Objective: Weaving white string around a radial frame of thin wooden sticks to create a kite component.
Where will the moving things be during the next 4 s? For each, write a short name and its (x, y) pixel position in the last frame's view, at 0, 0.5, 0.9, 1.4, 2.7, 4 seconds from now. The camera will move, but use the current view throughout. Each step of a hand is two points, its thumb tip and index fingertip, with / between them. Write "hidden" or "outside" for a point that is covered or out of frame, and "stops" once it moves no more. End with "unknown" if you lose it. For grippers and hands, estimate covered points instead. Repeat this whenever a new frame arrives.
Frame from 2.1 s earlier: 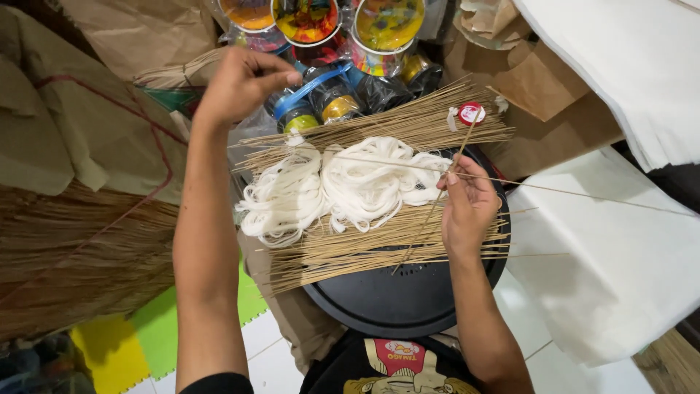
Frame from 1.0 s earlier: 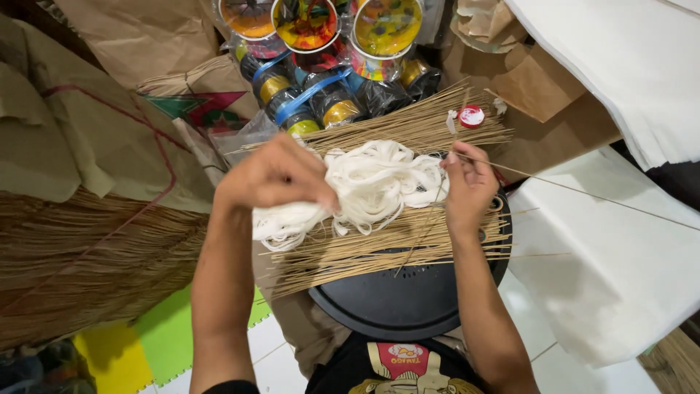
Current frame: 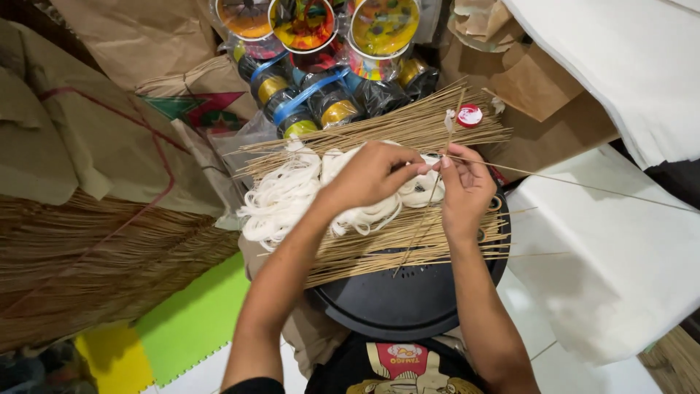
crossed wooden stick frame: (444, 155) (421, 171) (439, 183) (461, 184) (467, 183) (445, 182)
thin white string strand: (433, 163) (432, 148) (421, 148) (370, 116) (353, 140) (438, 181)
left hand: (419, 171)/(421, 175) (427, 126)/(429, 115) (401, 122)/(401, 114) (289, 38)/(283, 34) (234, 84)/(230, 85) (436, 199)/(438, 175)
right hand: (443, 160)/(449, 147) (420, 179)/(420, 166) (437, 191)/(443, 179) (460, 192)/(469, 182) (466, 191)/(476, 181) (447, 186)/(454, 179)

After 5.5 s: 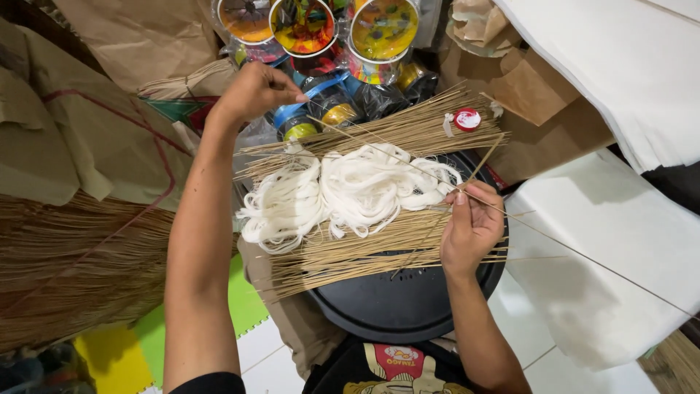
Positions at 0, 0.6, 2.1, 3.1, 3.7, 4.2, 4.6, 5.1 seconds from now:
crossed wooden stick frame: (460, 188) (457, 194) (420, 182) (435, 175) (451, 176) (453, 182) (452, 188) (444, 187)
thin white string strand: (380, 143) (379, 153) (416, 179) (423, 178) (401, 152) (381, 138) (388, 142) (389, 146)
left hand: (301, 101)/(300, 97) (302, 115)/(300, 111) (410, 175)/(416, 175) (410, 184)/(413, 180) (351, 130)/(354, 127) (311, 101)/(312, 96) (326, 99)/(327, 96) (332, 105)/(325, 44)
right hand: (459, 197)/(469, 190) (455, 197)/(464, 189) (418, 195)/(429, 175) (428, 182)/(439, 173) (444, 184)/(455, 173) (449, 189)/(461, 178) (447, 196)/(456, 182) (440, 199)/(449, 183)

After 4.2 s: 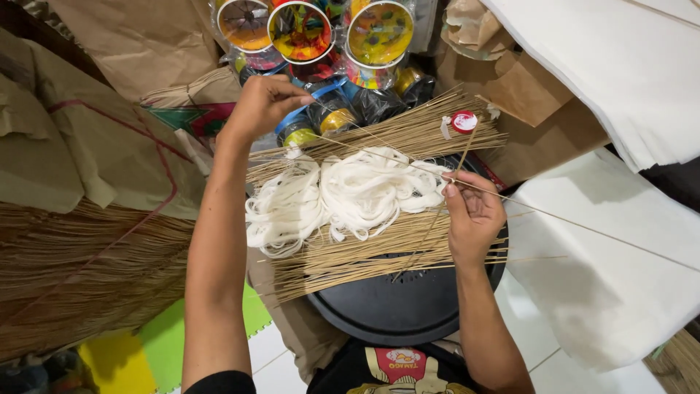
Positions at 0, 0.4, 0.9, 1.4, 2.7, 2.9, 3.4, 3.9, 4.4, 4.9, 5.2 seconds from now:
crossed wooden stick frame: (452, 181) (451, 186) (442, 185) (429, 186) (409, 204) (425, 209) (460, 183) (439, 172) (434, 182) (427, 184) (421, 185)
thin white string strand: (380, 139) (387, 143) (388, 146) (425, 180) (414, 170) (408, 179) (424, 182) (438, 187) (435, 158) (429, 167) (429, 168)
left hand: (310, 104)/(311, 100) (325, 102)/(326, 99) (331, 107)/(323, 49) (414, 172)/(433, 160) (409, 139)/(412, 136) (389, 156)/(383, 150) (391, 185)/(391, 183) (432, 202)/(422, 203) (417, 133)/(414, 137) (426, 143)/(422, 143) (442, 141)/(437, 144)
right hand: (448, 187)/(459, 176) (446, 194)/(454, 180) (439, 197)/(447, 181) (428, 195)/(435, 183) (408, 214)/(411, 200) (424, 216)/(431, 204) (456, 193)/(472, 183) (428, 172)/(434, 167) (432, 191)/(439, 187) (423, 193)/(426, 187) (419, 194)/(423, 188)

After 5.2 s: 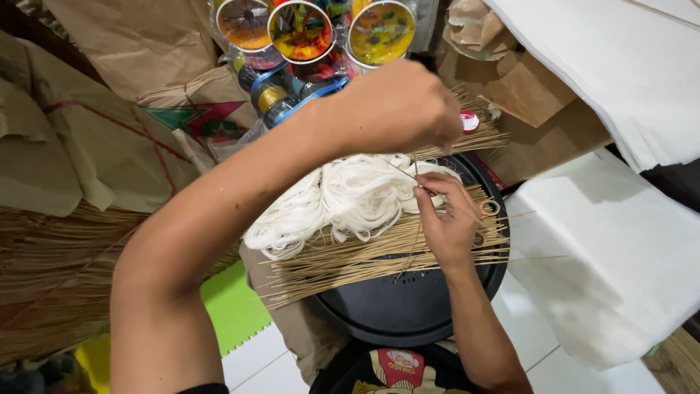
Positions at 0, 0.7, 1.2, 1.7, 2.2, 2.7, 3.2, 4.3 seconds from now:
crossed wooden stick frame: (419, 183) (424, 197) (431, 212) (465, 209) (466, 190) (475, 187) (464, 183) (436, 183)
thin white string strand: (428, 165) (402, 137) (391, 138) (404, 155) (401, 158) (396, 169) (372, 151) (430, 182)
left hand: (440, 138)/(435, 141) (379, 79)/(380, 71) (353, 72)/(349, 68) (346, 105)/(345, 102) (347, 129)/(349, 93) (318, 134)/(321, 139) (295, 137)/(276, 132) (427, 173)/(433, 178)
right hand: (416, 191)/(421, 185) (422, 205)/(428, 202) (427, 221)/(435, 222) (461, 219)/(477, 210) (460, 199)/(475, 190) (471, 195)/(484, 186) (459, 190)/(472, 181) (436, 195)/(446, 175)

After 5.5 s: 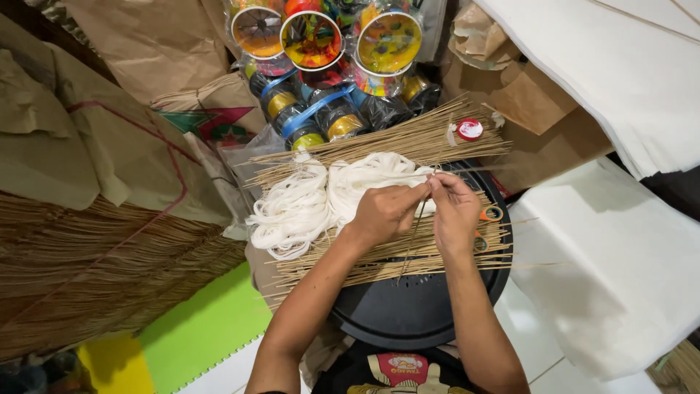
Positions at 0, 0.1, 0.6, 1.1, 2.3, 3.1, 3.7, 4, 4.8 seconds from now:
left hand: (417, 193)/(430, 190) (415, 195)/(430, 190) (421, 191)/(429, 192) (424, 199)/(428, 197) (420, 208)/(426, 208) (418, 202)/(426, 201) (421, 185)/(424, 183) stops

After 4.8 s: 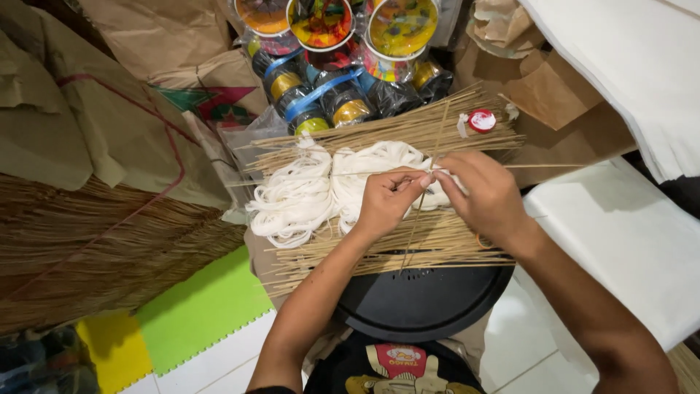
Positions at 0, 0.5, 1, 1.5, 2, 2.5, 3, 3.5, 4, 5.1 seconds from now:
left hand: (430, 182)/(432, 181) (431, 183)/(433, 181) (430, 180)/(432, 175) (430, 175)/(433, 170) (425, 186)/(431, 181) (424, 189)/(426, 187) (425, 193)/(428, 189) (413, 187)/(429, 187) (426, 196)/(428, 194) (402, 186)/(413, 187)
right hand: (439, 171)/(438, 164) (445, 169)/(442, 166) (441, 169)/(439, 163) (445, 165)/(439, 164) (447, 164)/(443, 164) (450, 175)/(458, 168) (431, 183)/(433, 173) (427, 176)/(427, 174) (424, 178)/(428, 170) (429, 172)/(437, 163)

